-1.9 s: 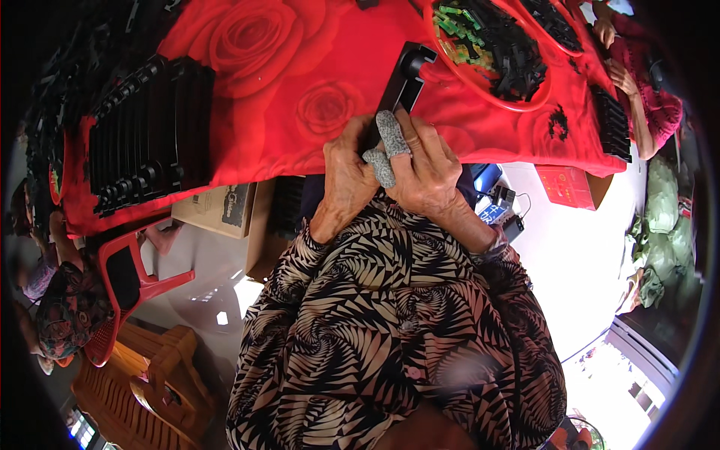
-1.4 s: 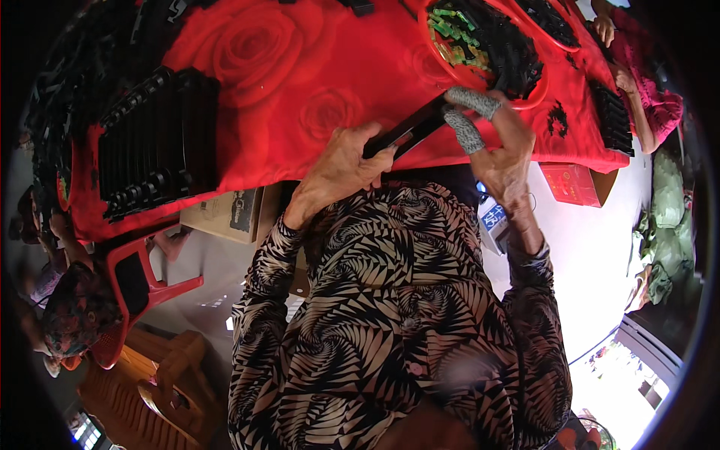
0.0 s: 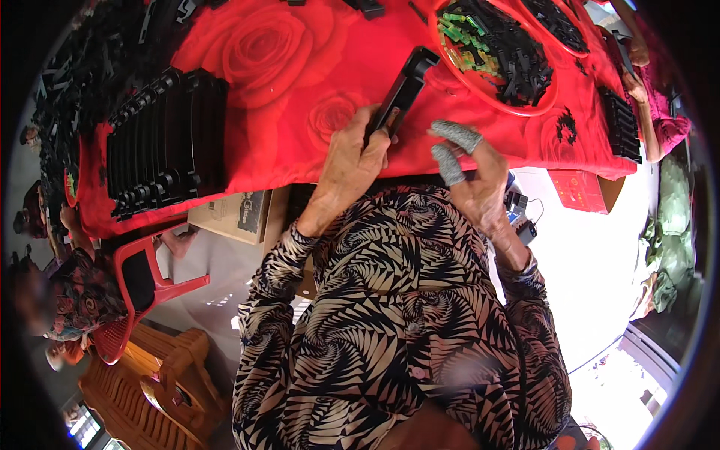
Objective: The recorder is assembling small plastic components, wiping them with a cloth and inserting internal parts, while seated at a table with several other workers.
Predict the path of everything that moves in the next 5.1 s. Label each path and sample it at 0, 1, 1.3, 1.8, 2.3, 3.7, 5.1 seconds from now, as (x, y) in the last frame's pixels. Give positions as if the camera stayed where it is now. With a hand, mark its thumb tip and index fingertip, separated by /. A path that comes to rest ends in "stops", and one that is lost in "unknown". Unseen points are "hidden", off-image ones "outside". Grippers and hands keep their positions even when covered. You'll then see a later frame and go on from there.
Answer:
long black plastic housing: (398, 98) (371, 101) (378, 98) (374, 110) (382, 113) (388, 118) (385, 119)
left hand: (381, 130)/(388, 114) (369, 126)/(372, 107) (377, 120)/(377, 102) (352, 97)/(392, 95) (392, 112)/(395, 112) (385, 129)/(378, 117) (368, 156)/(350, 122)
right hand: (439, 151)/(440, 124) (374, 183)/(393, 125) (396, 161)/(409, 110) (500, 82)/(498, 65) (500, 72)/(496, 55) (425, 133)/(414, 103) (450, 133)/(443, 103)

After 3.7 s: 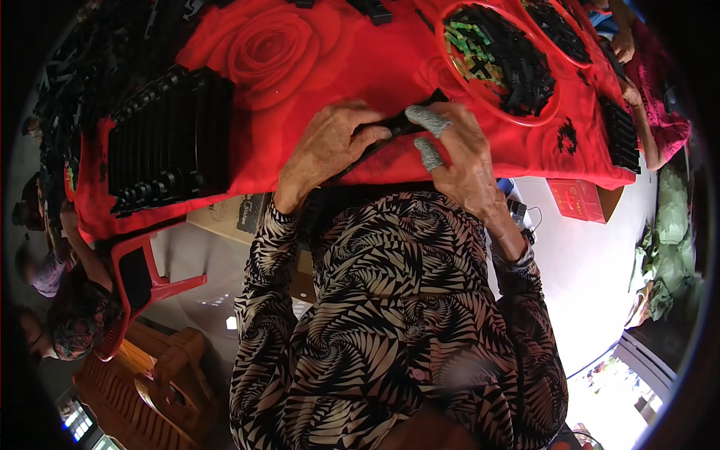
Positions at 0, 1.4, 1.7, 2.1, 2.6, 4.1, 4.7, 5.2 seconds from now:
long black plastic housing: (394, 125) (390, 126) (384, 121) (385, 120) (410, 122) (415, 111) stops
small black insert strip: hidden (422, 128) (422, 128) (419, 135) (441, 138) (409, 163) (409, 174) (410, 165)
left hand: (390, 135)/(383, 124) (372, 161)/(356, 128) (371, 158)/(352, 126) (371, 157)/(354, 126) (400, 159)/(382, 124) (394, 170)/(393, 161) (396, 178)/(393, 171) (406, 172)/(390, 144)
right hand: (430, 141)/(420, 111) (453, 141)/(448, 112) (441, 137)/(438, 104) (434, 141)/(426, 111) (450, 148)/(454, 110) (422, 170)/(420, 135) (421, 182)/(415, 146) (426, 169)/(431, 135)

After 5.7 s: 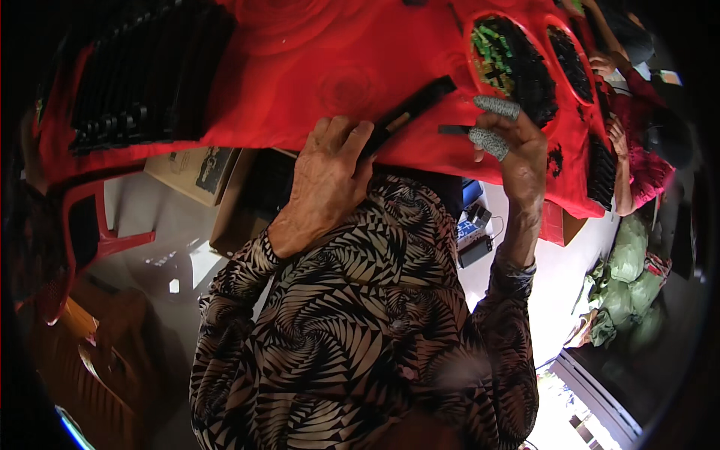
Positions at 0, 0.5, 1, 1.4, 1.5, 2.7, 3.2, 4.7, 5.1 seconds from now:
long black plastic housing: (399, 117) (371, 147) (370, 150) (370, 149) (369, 148) (380, 145) (385, 134) (378, 136) (380, 145)
small black insert strip: (454, 129) (385, 152) (379, 159) (378, 159) (377, 159) hidden hidden hidden hidden
left hand: (363, 160)/(365, 124) (361, 190)/(349, 158) (365, 181)/(365, 167) (364, 179)/(368, 165) (363, 179)/(369, 166) (368, 184)/(369, 163) (371, 163)/(362, 159) (351, 165)/(351, 158) (351, 173)/(352, 152)
right hand: (472, 136)/(478, 102) (413, 144)/(399, 109) (408, 150)/(393, 116) (405, 151)/(393, 116) (405, 151)/(392, 116) (397, 154)/(392, 105) (392, 156)/(391, 107) (373, 161)/(373, 121) (372, 171)/(374, 128)

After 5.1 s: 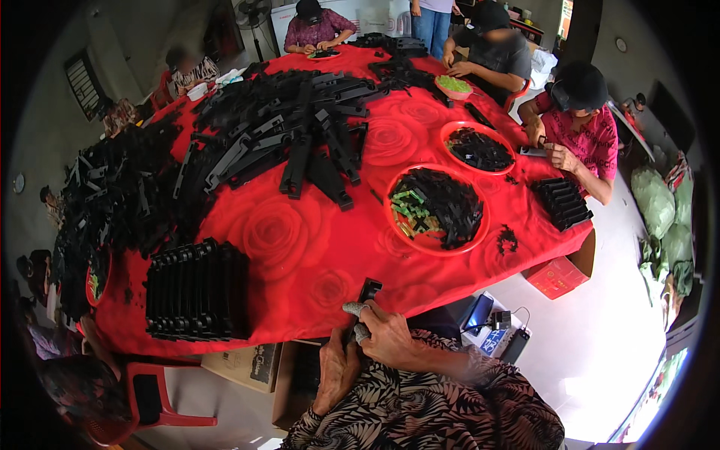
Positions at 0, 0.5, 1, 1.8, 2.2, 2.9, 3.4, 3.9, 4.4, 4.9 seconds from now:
long black plastic housing: (359, 315) (352, 278) (357, 283) (378, 315) (382, 324) (388, 347) stops
left hand: (352, 339)/(349, 326) (343, 307)/(343, 294) (341, 308)/(338, 297) (356, 328)/(355, 318) (364, 336)/(358, 327) (376, 358)/(372, 347) (378, 356)/(372, 345) (382, 357)/(372, 349) stops
right hand: (363, 333)/(351, 306) (353, 306)/(350, 279) (368, 300)/(363, 276) (400, 317)/(391, 299) (407, 330)/(396, 318) (414, 353)/(405, 339) (411, 353)/(404, 342) stops

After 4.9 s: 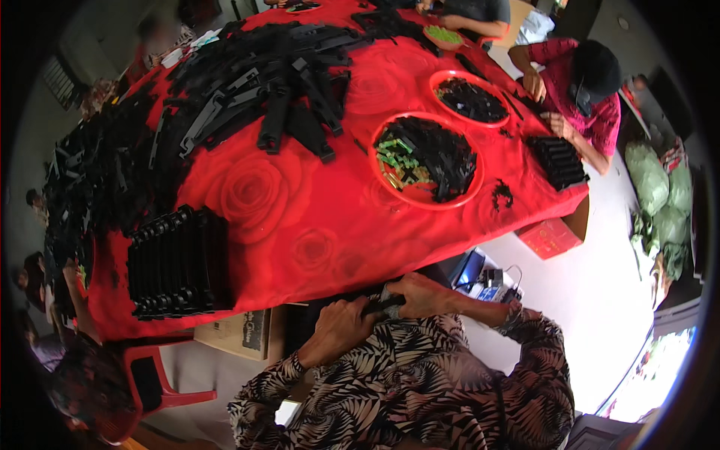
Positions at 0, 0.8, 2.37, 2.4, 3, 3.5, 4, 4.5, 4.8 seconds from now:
long black plastic housing: (376, 306) (330, 206) (370, 262) (371, 261) (339, 244) (342, 252) (340, 259) (340, 267) (333, 264)
left hand: (375, 315)/(363, 308) (329, 236)/(327, 218) (356, 278)/(351, 265) (356, 276)/(351, 261) (281, 234)/(289, 223) (298, 234)/(305, 225) (309, 239)/(317, 225) (293, 249)/(320, 235) (280, 238)/(309, 227)
right hand: (399, 311)/(391, 300) (377, 225)/(367, 223) (382, 240)/(374, 223) (387, 239)/(377, 223) (398, 234)/(379, 222) (370, 260)/(372, 239) (374, 272)/(361, 258) (373, 284)/(355, 271) (359, 281)/(354, 254)

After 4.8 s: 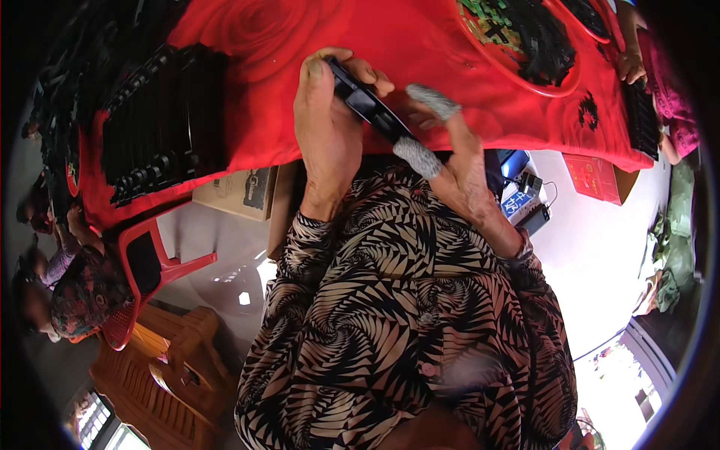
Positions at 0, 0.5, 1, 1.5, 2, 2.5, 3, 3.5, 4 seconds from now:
long black plastic housing: (377, 114) (367, 111) (377, 109) (387, 107) (382, 107) (377, 106) (381, 119) (391, 110) (407, 109)
left hand: (297, 65)/(348, 54) (329, 42)/(351, 51) (360, 45)/(378, 56) (380, 47)/(392, 58) (379, 44)/(393, 47) (368, 46)/(383, 51) (376, 59)/(389, 63) (407, 165)/(372, 104) (414, 171)/(387, 106)
right hand: (407, 146)/(409, 106) (409, 159)/(375, 129) (404, 165)/(383, 123) (400, 159)/(390, 125) (397, 159)/(385, 127) (396, 160)/(379, 126) (403, 155)/(381, 119) (419, 141)/(403, 91) (413, 150)/(420, 90)

